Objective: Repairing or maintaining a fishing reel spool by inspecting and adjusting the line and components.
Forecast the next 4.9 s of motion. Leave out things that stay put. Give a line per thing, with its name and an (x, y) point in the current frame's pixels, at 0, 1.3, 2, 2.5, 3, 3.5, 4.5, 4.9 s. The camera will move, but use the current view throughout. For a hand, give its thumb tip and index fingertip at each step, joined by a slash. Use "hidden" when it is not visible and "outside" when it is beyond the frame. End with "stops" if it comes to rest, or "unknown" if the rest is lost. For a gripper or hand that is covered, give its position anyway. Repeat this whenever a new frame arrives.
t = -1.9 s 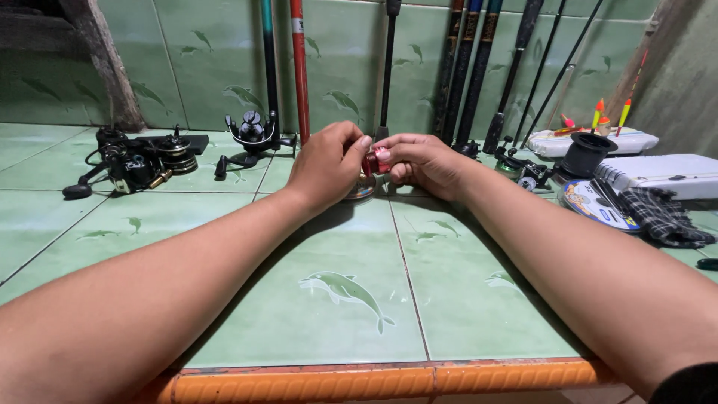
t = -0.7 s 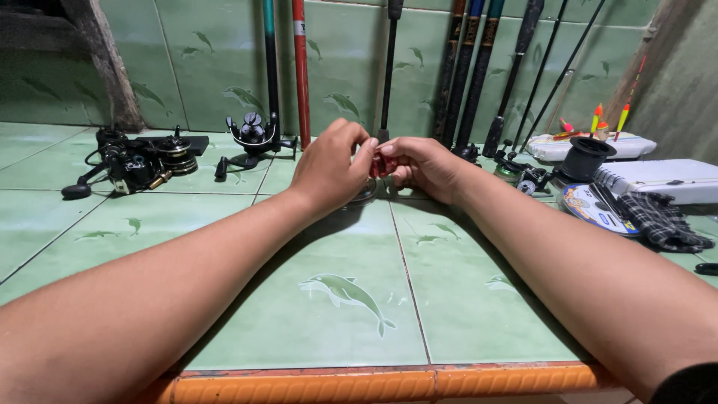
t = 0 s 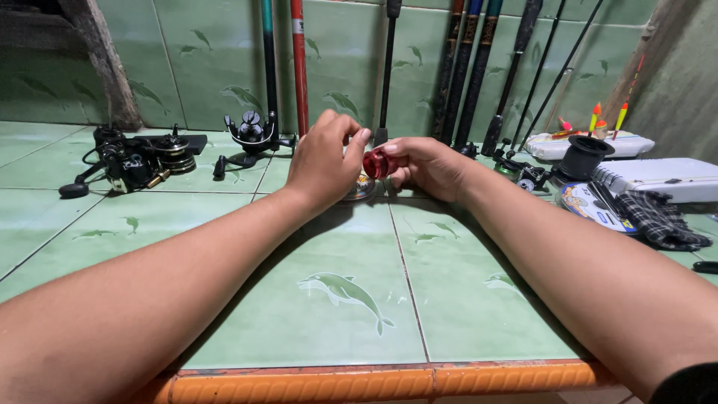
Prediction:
red metal reel spool: (380, 164) (383, 147) (383, 143) (390, 143) (386, 151) (381, 159) (382, 143) (387, 152)
left hand: (364, 134)/(358, 143) (362, 152)/(359, 164) (370, 162)/(364, 173) (368, 153)/(363, 164) (366, 140)/(359, 155) (372, 134)/(362, 137) (373, 157)/(363, 164) (368, 137)/(361, 151)
right hand: (385, 147)/(375, 150) (393, 133)/(385, 142) (396, 123)/(387, 141) (400, 116)/(392, 137) (389, 127)/(382, 142) (382, 137)/(378, 149) (392, 124)/(388, 139) (393, 129)/(385, 142)

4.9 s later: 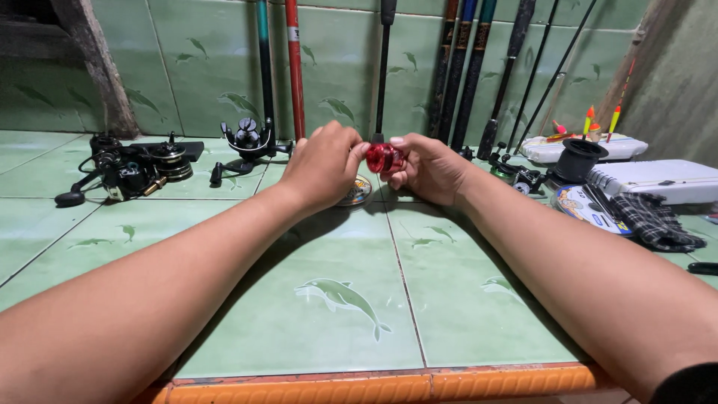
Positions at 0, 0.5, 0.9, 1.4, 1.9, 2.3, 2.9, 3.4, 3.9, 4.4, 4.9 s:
red metal reel spool: (383, 158) (375, 172) (375, 156) (378, 150) (381, 148) (384, 147) (399, 133) (368, 164) (378, 120) (368, 146) (372, 137)
left hand: (363, 144)/(357, 157) (364, 140)/(362, 154) (368, 158)/(360, 173) (366, 159)/(360, 176) (359, 146)/(354, 162) (367, 160)/(360, 172) (333, 162)/(323, 175) (323, 102)/(333, 119) (346, 140)/(347, 153) (357, 161)/(354, 149) (364, 152)/(362, 137)
right hand: (388, 135)/(380, 148) (379, 153)/(375, 156) (384, 145)/(383, 149) (389, 136)/(386, 145) (397, 132)/(386, 146) (394, 129)/(390, 144) (406, 122)/(406, 134) (375, 153)/(365, 144) (388, 110)/(388, 116) (369, 148)/(368, 125) (371, 142)/(371, 126)

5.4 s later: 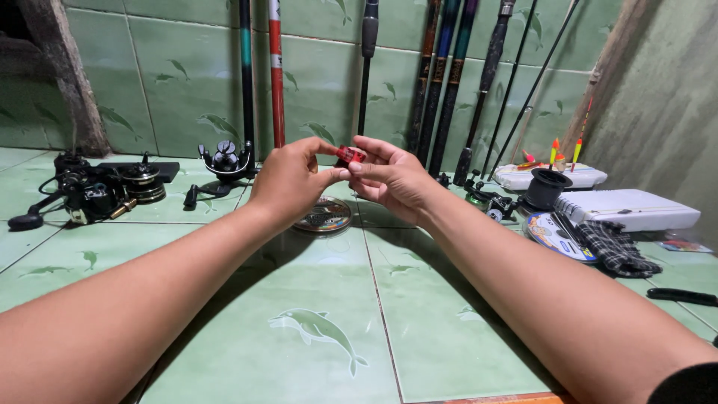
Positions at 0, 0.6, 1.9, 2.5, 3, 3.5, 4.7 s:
red metal reel spool: (350, 157) (353, 156) (345, 166) (335, 154) (338, 157) (331, 165) (346, 178)
left hand: (343, 175)/(335, 155) (325, 174)/(343, 156) (341, 181)/(343, 175) (336, 155)/(331, 156) (333, 148)/(331, 151) (325, 169)/(326, 170) (337, 174)/(336, 181)
right hand: (349, 165)/(356, 139) (351, 166)/(356, 144) (342, 177)/(339, 141) (346, 170)/(351, 166) (350, 176)/(351, 170) (348, 177)/(346, 173) (356, 171)/(353, 170)

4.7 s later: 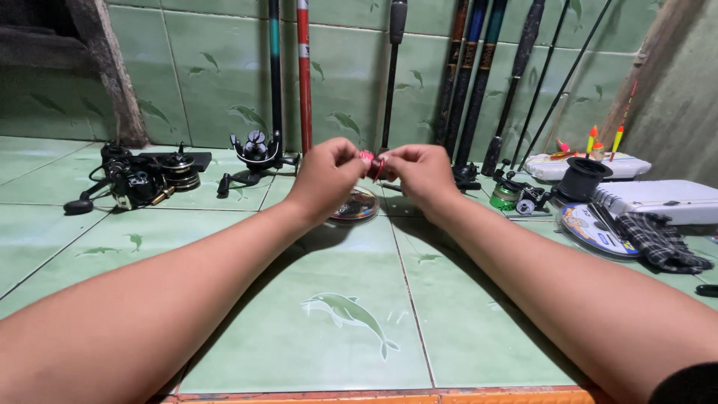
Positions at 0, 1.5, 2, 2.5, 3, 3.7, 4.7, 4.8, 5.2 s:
red metal reel spool: (374, 166) (378, 164) (362, 140) (382, 161) (360, 151) (360, 155) (343, 154) (340, 147) (354, 137)
left hand: (365, 162)/(364, 169) (368, 155)/(369, 163) (358, 139)/(357, 144) (377, 168)/(377, 166) (359, 162)/(357, 160) (359, 163)/(355, 165) (345, 161)/(337, 166) (340, 156)/(332, 158) (347, 134)/(345, 139)
right hand: (384, 160)/(380, 159) (382, 156)/(378, 150) (370, 169)/(365, 164) (387, 154)/(381, 146) (375, 161)/(369, 149) (378, 157)/(375, 149) (391, 146)/(386, 138) (385, 155)/(382, 149) (365, 175)/(356, 159)

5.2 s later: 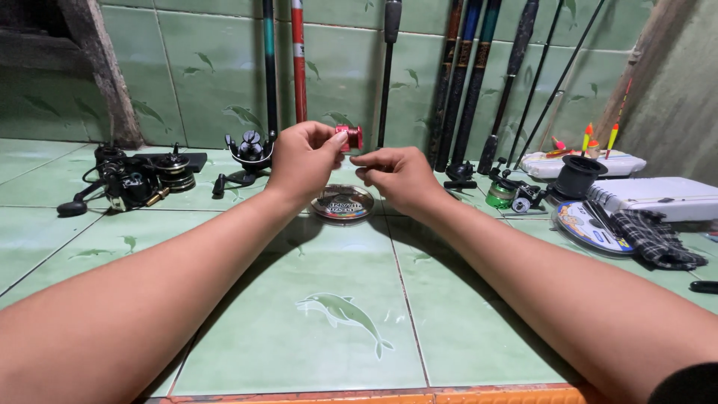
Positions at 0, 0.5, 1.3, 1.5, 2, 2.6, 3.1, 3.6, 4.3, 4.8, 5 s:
red metal reel spool: (349, 137) (351, 159) (363, 139) (356, 132) (353, 141) (360, 124) (373, 146) (370, 146) (359, 131) (359, 130) (362, 136)
left hand: (341, 133)/(340, 139) (347, 140)/(349, 149) (361, 139)/(357, 141) (356, 139)/(352, 136) (355, 149)/(349, 146) (353, 124)/(351, 126) (368, 144)/(364, 144) (367, 147)/(362, 144) (360, 142)/(354, 143) (349, 126)/(352, 135) (355, 127)/(357, 138)
right hand: (360, 174)/(351, 159) (374, 167)/(364, 163) (375, 144)/(371, 140) (368, 139)/(364, 133) (364, 156)/(359, 149) (367, 157)/(359, 156) (379, 142)/(372, 140) (380, 137)/(376, 136) (371, 143)/(366, 140) (369, 161)/(361, 156) (375, 159)/(365, 154)

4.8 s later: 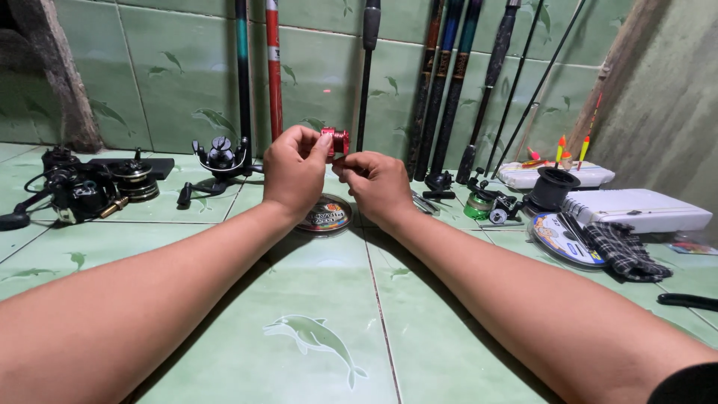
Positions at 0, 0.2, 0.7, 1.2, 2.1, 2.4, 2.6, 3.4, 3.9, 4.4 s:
red metal reel spool: (335, 141) (339, 148) (349, 161) (335, 142) (338, 154) (336, 150) (334, 144) (337, 143) (352, 158) (340, 149)
left hand: (326, 137)/(328, 147) (332, 139)/(334, 150) (347, 162)/(340, 167) (333, 145)/(328, 151) (339, 158)/(330, 161) (332, 152)/(326, 160) (328, 141)/(325, 148) (334, 143)/(324, 151) (342, 146)/(335, 160) (342, 150)/(330, 162)
right hand: (346, 173)/(337, 169) (353, 172)/(342, 166) (361, 153)/(356, 149) (340, 170)/(334, 163) (349, 161)/(347, 158) (345, 170)/(338, 166) (341, 178)/(335, 173) (342, 165)/(340, 161) (352, 164)/(345, 166) (355, 158)/(348, 156)

